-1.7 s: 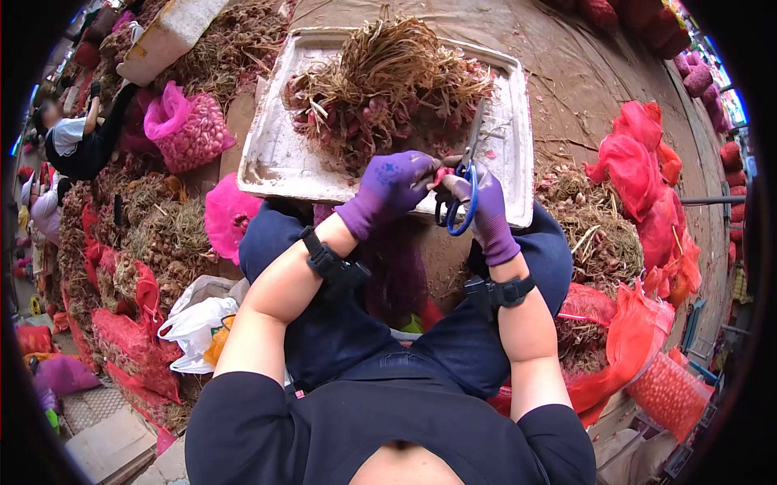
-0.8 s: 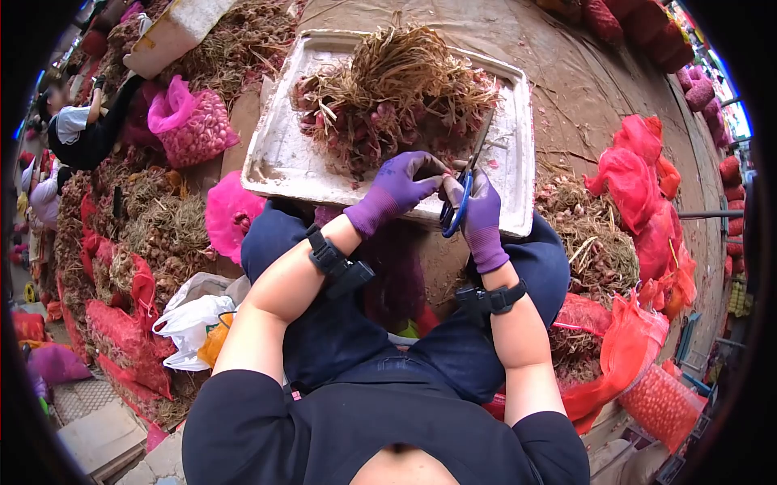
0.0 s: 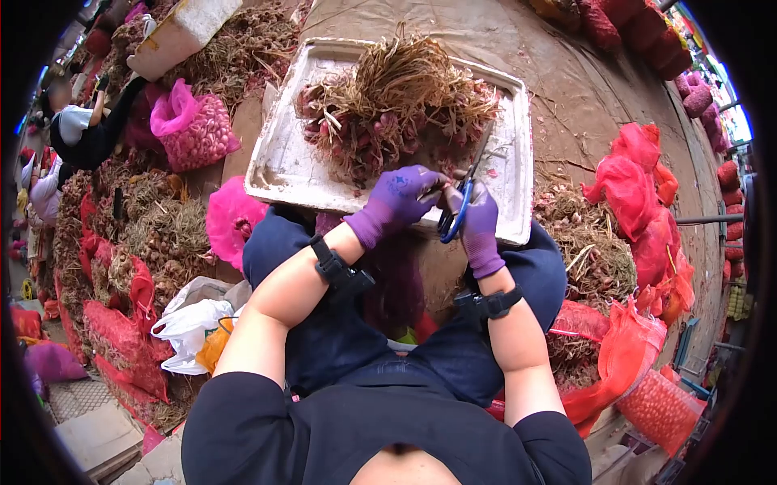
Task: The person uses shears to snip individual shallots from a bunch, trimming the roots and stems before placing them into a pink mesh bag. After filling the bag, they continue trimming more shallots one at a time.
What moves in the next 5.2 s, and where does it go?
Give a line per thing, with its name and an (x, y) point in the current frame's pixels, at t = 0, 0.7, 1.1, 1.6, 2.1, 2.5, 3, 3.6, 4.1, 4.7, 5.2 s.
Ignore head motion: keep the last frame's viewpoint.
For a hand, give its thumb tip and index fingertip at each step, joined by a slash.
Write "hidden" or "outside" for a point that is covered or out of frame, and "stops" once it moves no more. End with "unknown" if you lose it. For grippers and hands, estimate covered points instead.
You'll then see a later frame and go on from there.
blue-handled shears: (467, 179) (471, 174) (512, 175) (484, 182) (475, 184) (466, 185) (473, 175) (473, 178) (459, 191) (453, 193) (439, 193)
small red shallot: (446, 186) (452, 178) (478, 168) (456, 180) (450, 192) (441, 188) (454, 186) (446, 187) (435, 213) (429, 220) hidden
left hand: (441, 195)/(443, 183) (446, 184)/(444, 179) (432, 161)/(436, 160) (454, 193)/(452, 163) (446, 189)/(441, 179) (438, 174)/(436, 171) (452, 192)/(454, 172) (445, 194)/(448, 175) (430, 214)/(445, 197) (421, 219)/(428, 205) (420, 219)/(417, 210)
right hand: (449, 186)/(454, 176) (452, 185)/(459, 168) (493, 182)/(494, 158) (466, 190)/(464, 165) (459, 202)/(457, 175) (446, 197)/(466, 168) (463, 186)/(476, 165) (451, 195)/(458, 170) (446, 214)/(438, 190) (439, 219)/(435, 194) (427, 212)/(426, 191)

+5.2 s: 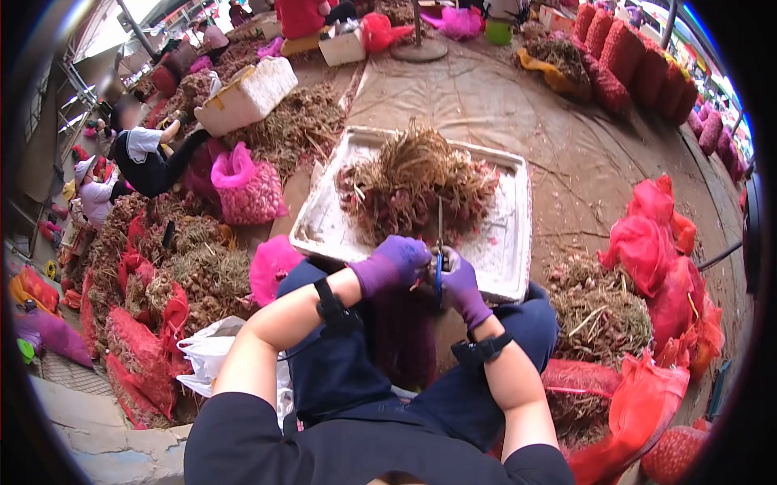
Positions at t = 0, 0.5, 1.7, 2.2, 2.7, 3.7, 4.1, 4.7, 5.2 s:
blue-handled shears: (439, 252) (452, 244) (453, 242) (447, 245) (474, 234) (450, 253) (480, 227) (459, 238) (449, 242)
small red shallot: hidden hidden hidden hidden (446, 238) (429, 230) (432, 236) hidden hidden
left hand: (421, 271)/(419, 264) (430, 260)/(425, 253) (429, 259)/(434, 255) (436, 262)/(432, 255) (437, 237)/(443, 226) (423, 217)/(438, 221) (434, 232)/(435, 236) (444, 246)/(439, 231) (438, 251)/(439, 233)
right hand: (429, 267)/(430, 252) (435, 261)/(443, 241) (437, 257)/(435, 244) (435, 264)/(436, 246) (453, 245)/(461, 227) (427, 266)/(450, 246) (477, 233)/(464, 227) (448, 262)/(442, 234) (439, 272)/(438, 242)

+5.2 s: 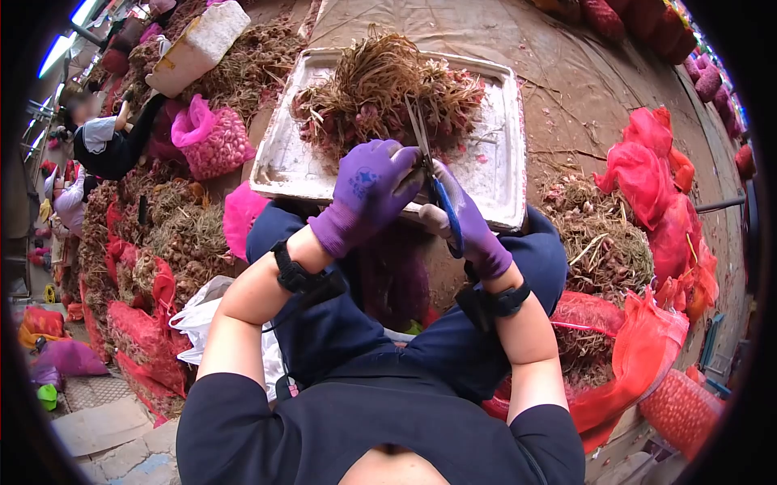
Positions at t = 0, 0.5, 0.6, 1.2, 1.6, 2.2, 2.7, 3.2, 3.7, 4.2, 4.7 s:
blue-handled shears: (429, 166) (426, 173) (426, 173) (424, 181) (427, 181) (442, 173) (421, 154) (422, 199) (400, 164) (394, 158) (383, 154)
left hand: (416, 178)/(415, 156) (419, 185)/(409, 171) (420, 184)/(410, 170) (403, 165)/(421, 172) (413, 166)/(424, 174) (411, 176)/(424, 172) (397, 171)/(411, 187) (393, 200)/(392, 214) (377, 164)/(376, 182) (367, 167)/(361, 187) (342, 153)/(344, 166)
right hand: (418, 205)/(415, 166) (409, 221)/(412, 169) (414, 218)/(415, 167) (413, 199)/(429, 153) (412, 206)/(426, 157) (430, 199)/(409, 167) (458, 180)/(433, 174) (430, 220)/(433, 221) (423, 189)/(421, 199) (413, 189)/(412, 194) (436, 181)/(434, 175)

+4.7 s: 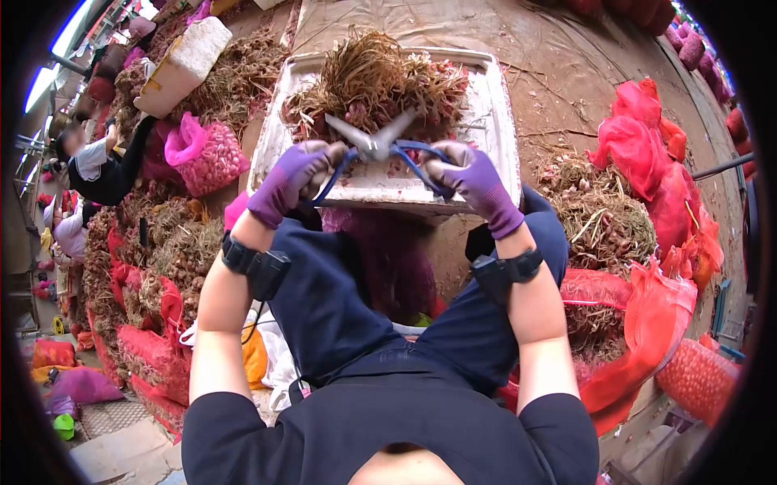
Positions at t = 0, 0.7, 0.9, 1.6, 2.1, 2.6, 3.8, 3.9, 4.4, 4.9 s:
blue-handled shears: (374, 148) (419, 132) (409, 134) (398, 152) (399, 157) (404, 153) (402, 167) (397, 154) (446, 157) (452, 131)
left hand: (334, 151)/(338, 164) (390, 129)/(384, 148) (392, 133)/(383, 153) (365, 147)/(358, 162) (398, 183)/(400, 182) (404, 173)/(408, 174) (376, 175)/(378, 185) (373, 164)/(377, 173) (427, 170)/(425, 145) (417, 156)/(407, 154)
right hand: (429, 168)/(426, 163) (410, 161)/(425, 161) (396, 164)/(411, 160) (413, 173)/(410, 179) (418, 173)/(418, 174) (422, 172)/(421, 166) (421, 166)/(427, 172) (409, 168)/(418, 168) (433, 161)/(441, 152) (517, 148)/(413, 164)

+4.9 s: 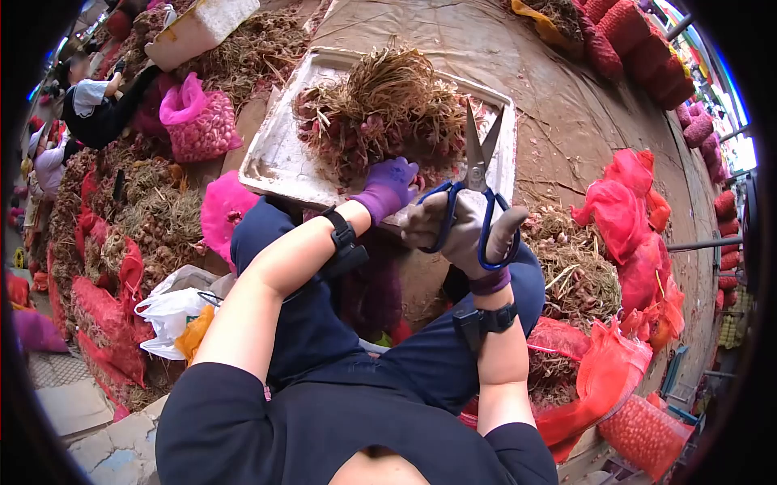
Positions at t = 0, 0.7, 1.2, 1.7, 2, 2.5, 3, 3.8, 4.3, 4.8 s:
blue-handled shears: (476, 177) (474, 188) (468, 185) (453, 195) (455, 199) (460, 190) (503, 195) (463, 188) (444, 177) (475, 163)
small red shallot: (419, 182) (419, 182) (419, 182) (419, 182) (419, 182) (419, 182) (419, 182) (419, 181) (408, 178) (393, 141)
left hand: (420, 182)/(410, 178) (410, 168)/(410, 155) (403, 207)/(413, 202) (385, 196)/(393, 188) (385, 193)/(395, 189) (391, 207)/(398, 194) (403, 219)/(411, 210) (418, 196)/(425, 169) (417, 198)/(415, 162) (388, 146)/(403, 142)
right hand: (531, 208)/(429, 197) (512, 211)/(419, 197) (500, 204)/(415, 192) (503, 201)/(411, 189) (463, 227)/(405, 198) (438, 223)/(414, 196) (517, 191)/(478, 203) (436, 187)/(453, 182) (418, 185)/(430, 173) (442, 178)/(456, 173)

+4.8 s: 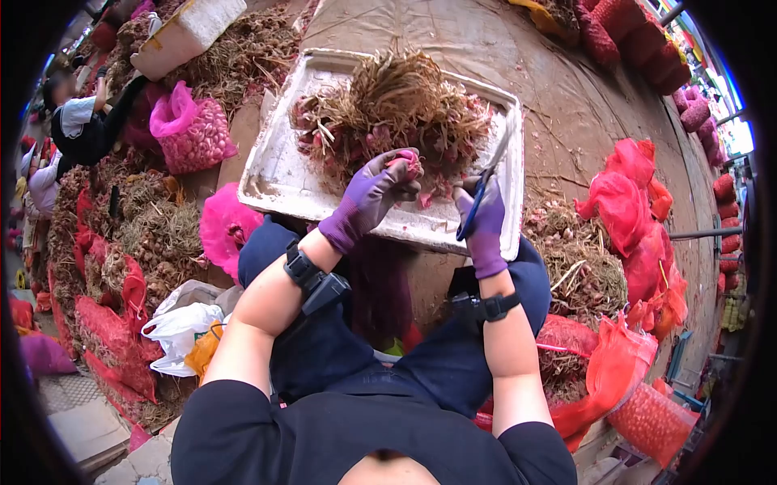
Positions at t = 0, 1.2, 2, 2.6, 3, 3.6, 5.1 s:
blue-handled shears: (488, 173) (457, 184) (475, 172) (459, 184) (456, 183) (448, 184) (477, 180)
small red shallot: (409, 164) (425, 183) (420, 189) (413, 178) (427, 194) (426, 196) (427, 186)
left hand: (398, 161)/(414, 155) (419, 191)/(423, 170) (419, 182)/(426, 155) (407, 173)/(419, 162) (430, 211)/(439, 177) (422, 200)/(428, 177) (431, 202)/(436, 185)
right hand: (455, 191)/(468, 184) (431, 191)/(456, 177) (444, 188)/(443, 183) (431, 206)/(439, 198) (438, 191)/(451, 185) (430, 198)/(438, 197) (446, 189)/(445, 183)

